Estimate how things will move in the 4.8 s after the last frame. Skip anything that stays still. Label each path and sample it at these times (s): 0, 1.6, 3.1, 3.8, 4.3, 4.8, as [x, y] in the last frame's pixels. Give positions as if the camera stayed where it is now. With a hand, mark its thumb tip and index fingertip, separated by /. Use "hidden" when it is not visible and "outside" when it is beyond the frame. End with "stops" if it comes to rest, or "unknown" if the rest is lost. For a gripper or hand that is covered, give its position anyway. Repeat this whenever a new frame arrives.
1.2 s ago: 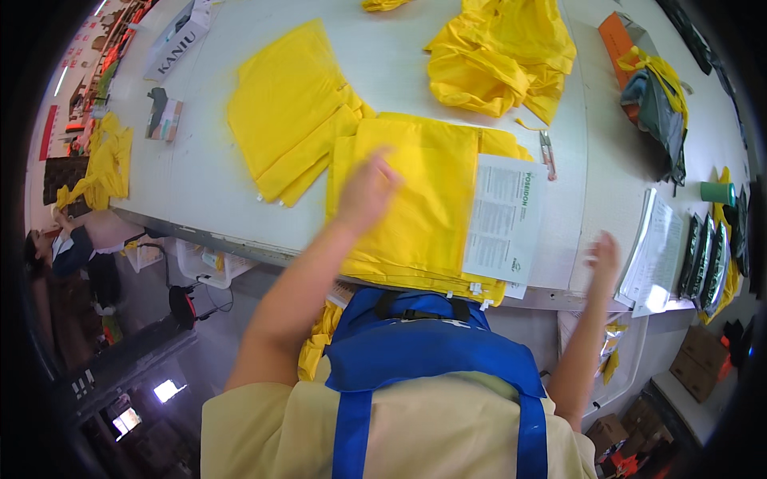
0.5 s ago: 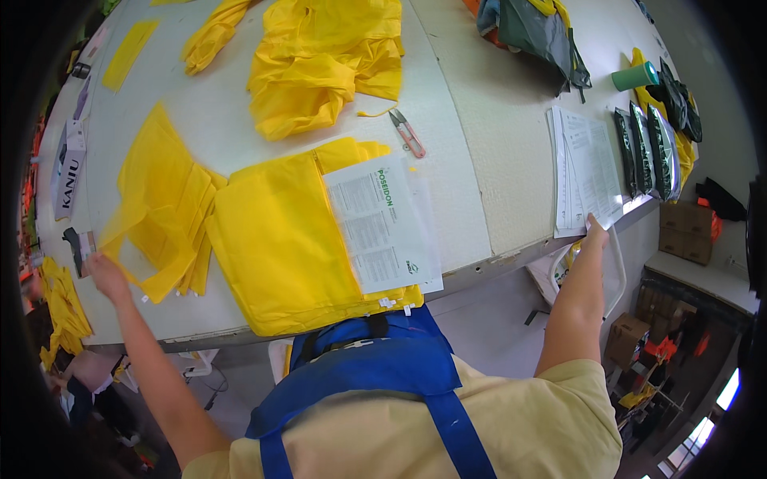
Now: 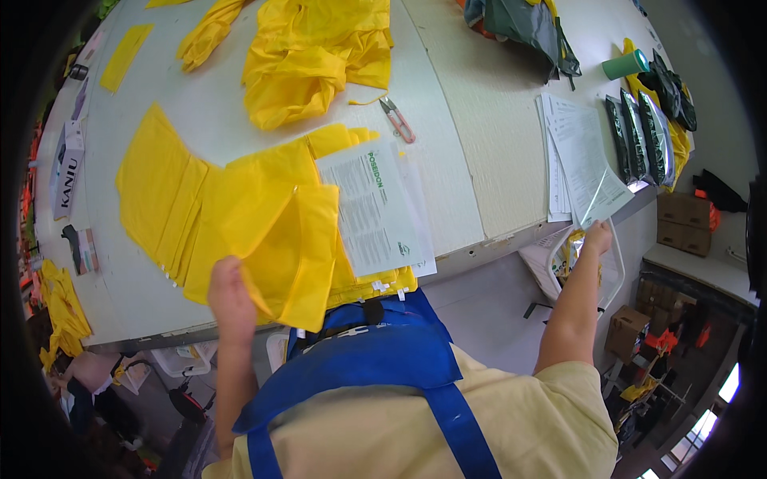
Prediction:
yellow fabric bag: hidden [151, 193] [156, 190] [229, 206] [261, 218] [291, 226]
printed Poseidon leaflet: [590, 168] [380, 196] [380, 196] hidden hidden hidden
printed Poseidon leaflet: hidden [569, 156] [495, 120] [364, 197] [351, 198] [341, 258]
left hand: [232, 272]/[233, 261] [207, 212]/[180, 195] [123, 211]/[124, 213] [257, 250]/[252, 247] [288, 234]/[286, 232] [211, 240]/[184, 236]
right hand: [598, 217]/[597, 221] [517, 171]/[525, 164] [577, 195]/[573, 181] [469, 195]/[458, 189] [406, 217]/[403, 210] [327, 210]/[340, 202]

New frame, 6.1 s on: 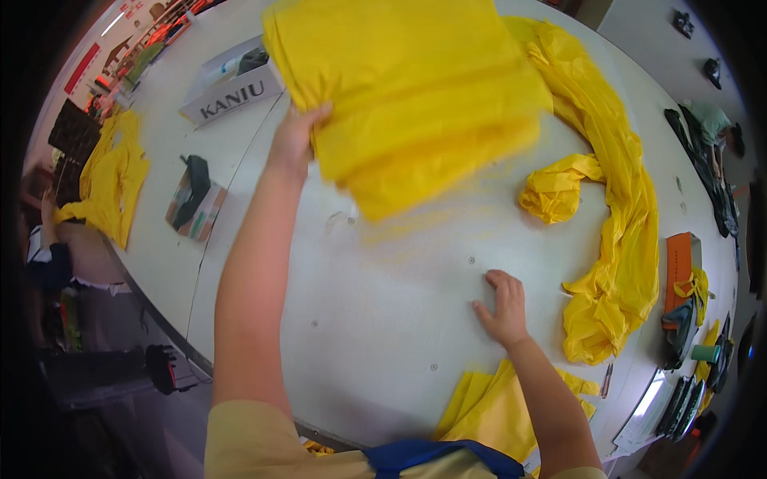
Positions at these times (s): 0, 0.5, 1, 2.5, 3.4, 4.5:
stack of yellow bags with leaflets: [497, 413] [497, 413] [497, 413] [480, 396] stops
yellow fabric bag: [503, 419] [503, 419] [503, 419] [481, 388] [479, 393] [476, 386]
printed Poseidon leaflet: [537, 456] [537, 456] [537, 456] [526, 428] stops
left hand: [331, 106]/[326, 84] [365, 87]/[336, 84] [429, 403]/[424, 370] [441, 392]/[433, 360] stops
right hand: [480, 302]/[492, 276] [470, 318]/[483, 287] [566, 356]/[587, 339] [675, 260]/[671, 261] [677, 259]/[674, 260] [673, 267]/[669, 267]

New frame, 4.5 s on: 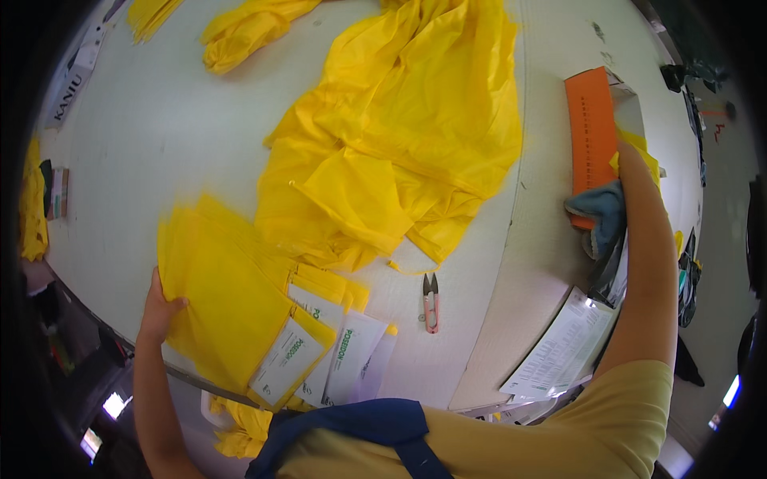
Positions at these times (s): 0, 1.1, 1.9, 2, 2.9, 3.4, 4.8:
stack of yellow bags with leaflets: [258, 305] [233, 310] [260, 302] [262, 301] [269, 290] [246, 305] [245, 291]
yellow fabric bag: [230, 293] [209, 303] [238, 298] [239, 297] [249, 262] [215, 281] [226, 256]
printed Poseidon leaflet: [285, 360] [261, 354] [285, 351] [286, 351] [271, 340] [258, 356] [265, 337]
black marker pen: hidden [564, 103] hidden hidden [506, 248] [422, 315] [343, 271]
black pen cap: hidden hidden hidden hidden [514, 221] [426, 288] [334, 251]
left hand: [183, 304]/[173, 264] [176, 301]/[164, 259] [188, 289]/[180, 253] [188, 290]/[179, 254] [181, 246]/[170, 204] [235, 361]/[196, 336] [204, 343]/[202, 328]
right hand: [592, 130]/[585, 129] [549, 160]/[542, 154] [596, 110]/[590, 102] [592, 111]/[586, 104] [492, 272]/[487, 262] [408, 325]/[412, 311] [343, 302]/[348, 252]

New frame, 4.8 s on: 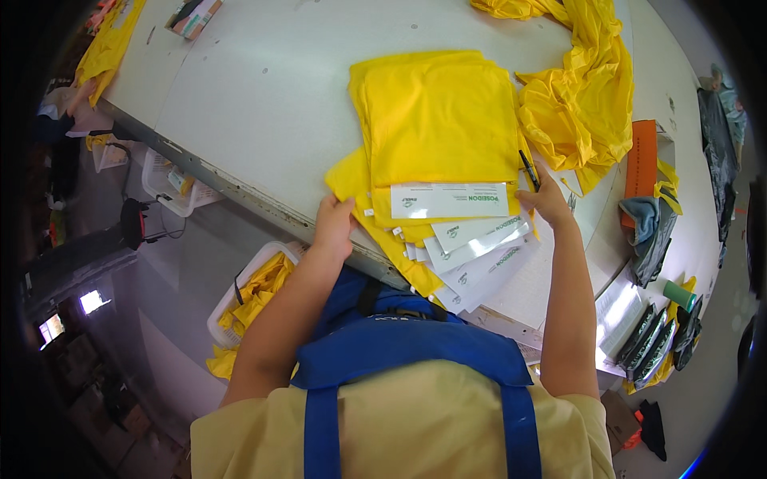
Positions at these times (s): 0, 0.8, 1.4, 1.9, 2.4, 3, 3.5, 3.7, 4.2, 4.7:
stack of yellow bags with leaflets: [434, 162] [430, 135] [430, 135] [430, 135] [430, 135] [427, 137] [447, 139] [440, 139] [431, 136] [426, 129]
yellow fabric bag: [437, 126] [432, 98] [432, 98] [432, 98] [432, 98] [430, 101] [464, 104] [466, 106] [455, 101] [447, 101]
printed Poseidon leaflet: [449, 200] [430, 164] [430, 164] [430, 164] [430, 164] [417, 161] [451, 166] [456, 170] [433, 159] [450, 157]
black marker pen: [530, 171] [463, 206] [511, 136] [484, 160] [473, 194] [449, 187] [480, 177] [486, 178] [466, 175] [441, 145]
black pen cap: [524, 158] [421, 191] [344, 227] hidden hidden [332, 207] hidden hidden hidden hidden
left hand: [354, 196]/[351, 184] [421, 206]/[426, 192] [341, 230]/[342, 235] [334, 193]/[338, 189] [336, 214]/[339, 207] [343, 202]/[339, 184] [363, 201]/[356, 178] [378, 191]/[380, 193] [368, 155]/[360, 155] [377, 168]/[369, 164]
right hand: [519, 194]/[526, 165] [487, 236]/[470, 191] [492, 129]/[484, 137] [459, 151]/[460, 148] [457, 176]/[461, 163] [433, 178]/[434, 157] [463, 169]/[469, 141] [469, 172]/[473, 144] [454, 173]/[461, 148] [418, 140]/[414, 132]

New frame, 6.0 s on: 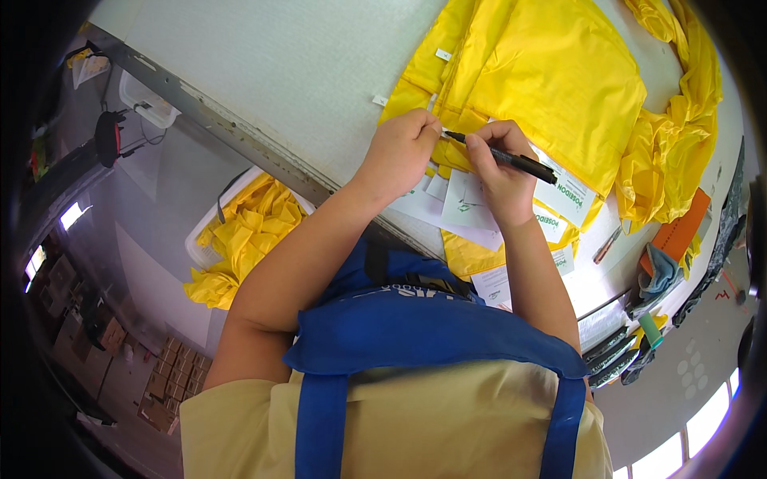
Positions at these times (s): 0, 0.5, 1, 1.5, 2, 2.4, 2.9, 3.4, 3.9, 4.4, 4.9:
black marker pen: [503, 157] [526, 152] [503, 72] [496, 72] [499, 115] [484, 111] [499, 106] [433, 103] [438, 103] [511, 72] [499, 71]
left hand: [437, 124]/[435, 134] [443, 131]/[441, 136] [430, 100]/[438, 67] [430, 104]/[437, 71] [417, 131]/[433, 103] [415, 137]/[432, 110] [391, 131]/[407, 109] [376, 134]/[390, 108] stops
right hand: [465, 141]/[476, 141] [487, 125]/[498, 128] [463, 56]/[472, 59] [460, 58]/[469, 63] [459, 98]/[470, 101] [449, 101]/[460, 104] [451, 91]/[461, 93] [394, 101]/[404, 99] [398, 100]/[410, 100] [467, 55]/[476, 61] [466, 55]/[476, 62]

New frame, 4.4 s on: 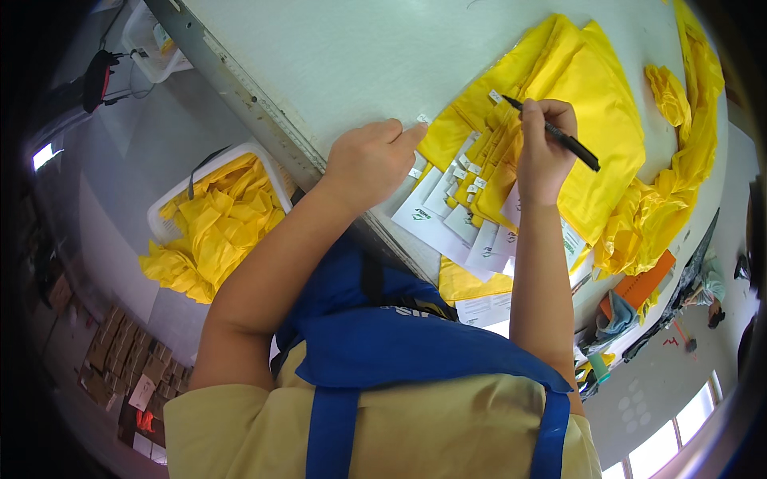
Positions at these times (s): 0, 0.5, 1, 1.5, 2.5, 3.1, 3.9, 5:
black marker pen: [554, 133] [538, 125] [473, 201] [458, 198] [545, 200] [507, 188] [535, 202] [516, 195]
left hand: [405, 149]/[425, 130] [404, 148]/[425, 129] [397, 194]/[415, 184] [395, 196]/[411, 180] [420, 200]/[441, 183] [440, 192]/[458, 167] [441, 198]/[467, 177] [444, 201]/[473, 183]
right hand: [521, 105]/[526, 112] [514, 102]/[520, 110] [434, 186]/[446, 186] [426, 184]/[441, 186] [515, 173]/[523, 175] [477, 167]/[489, 172] [503, 175]/[512, 180] [485, 175]/[496, 178]

